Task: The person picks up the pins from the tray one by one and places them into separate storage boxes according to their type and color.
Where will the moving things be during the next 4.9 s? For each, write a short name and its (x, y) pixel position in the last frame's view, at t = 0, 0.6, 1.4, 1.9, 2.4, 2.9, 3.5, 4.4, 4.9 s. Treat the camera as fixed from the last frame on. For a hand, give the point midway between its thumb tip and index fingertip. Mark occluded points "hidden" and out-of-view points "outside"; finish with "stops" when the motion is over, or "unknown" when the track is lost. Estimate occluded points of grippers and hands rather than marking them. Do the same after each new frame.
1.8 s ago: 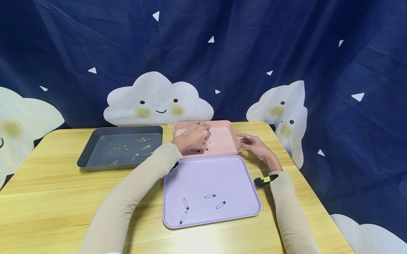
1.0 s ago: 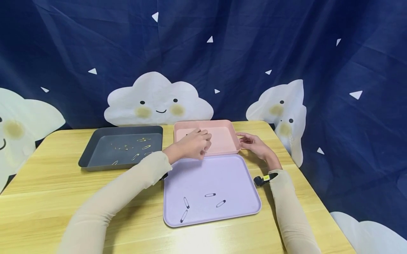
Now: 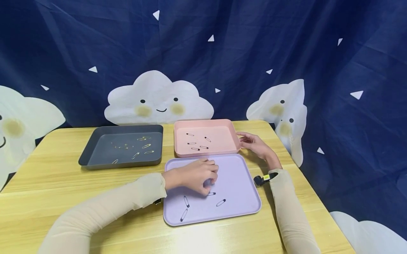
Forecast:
black safety pin: (211, 194) (212, 194) (212, 191) (212, 191) (212, 190) (213, 190) (213, 157) (202, 130) (199, 133)
left hand: (208, 188) (209, 194) (208, 191) (208, 191) (206, 191) (207, 190) (206, 159) (197, 131) (194, 134)

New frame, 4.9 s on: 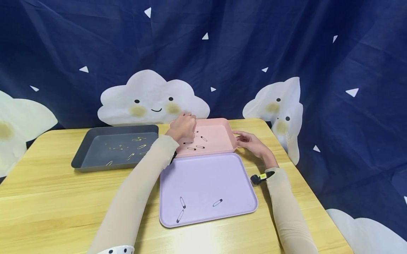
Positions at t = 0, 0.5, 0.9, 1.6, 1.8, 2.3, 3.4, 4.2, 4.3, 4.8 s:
black safety pin: (218, 202) (218, 202) (218, 202) (218, 202) (218, 202) (216, 203) (218, 200) (217, 149) (214, 141) (206, 128)
left hand: (190, 134) (190, 136) (202, 144) (223, 184) (220, 195) (216, 203) (210, 198) (210, 149) (207, 142) (200, 130)

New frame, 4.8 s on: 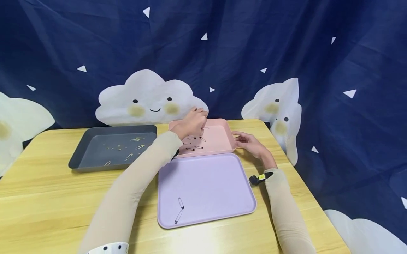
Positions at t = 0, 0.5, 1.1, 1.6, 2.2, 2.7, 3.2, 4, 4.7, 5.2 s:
black safety pin: (205, 128) (198, 130) (197, 133) (196, 133) (196, 133) (196, 133) (196, 133) (196, 133) (196, 133) hidden
black safety pin: (181, 203) (181, 203) (181, 203) (181, 203) (181, 203) (181, 203) (183, 201) (189, 197) (192, 170) (196, 144)
left hand: (199, 130) (193, 131) (193, 131) (192, 133) (185, 160) (177, 193) (178, 202) (180, 196) (184, 170) (189, 145)

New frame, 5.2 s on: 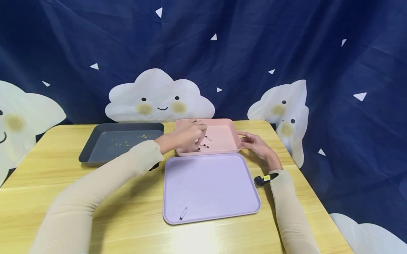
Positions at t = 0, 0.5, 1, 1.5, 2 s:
black safety pin: (202, 143) (211, 132) (219, 132) (222, 134) (220, 136)
left hand: (196, 144) (205, 131) (213, 132) (217, 135) (217, 136)

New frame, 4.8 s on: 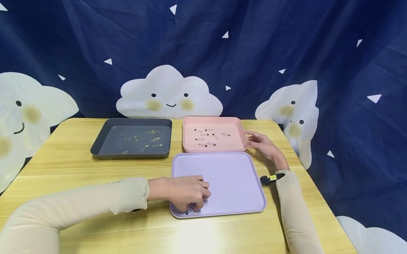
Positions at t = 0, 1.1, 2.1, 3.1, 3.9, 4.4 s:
black safety pin: (189, 208) (196, 200) (217, 143) (229, 133) hidden hidden
left hand: (190, 210) (190, 199) (212, 145) (227, 133) (226, 138) (226, 138)

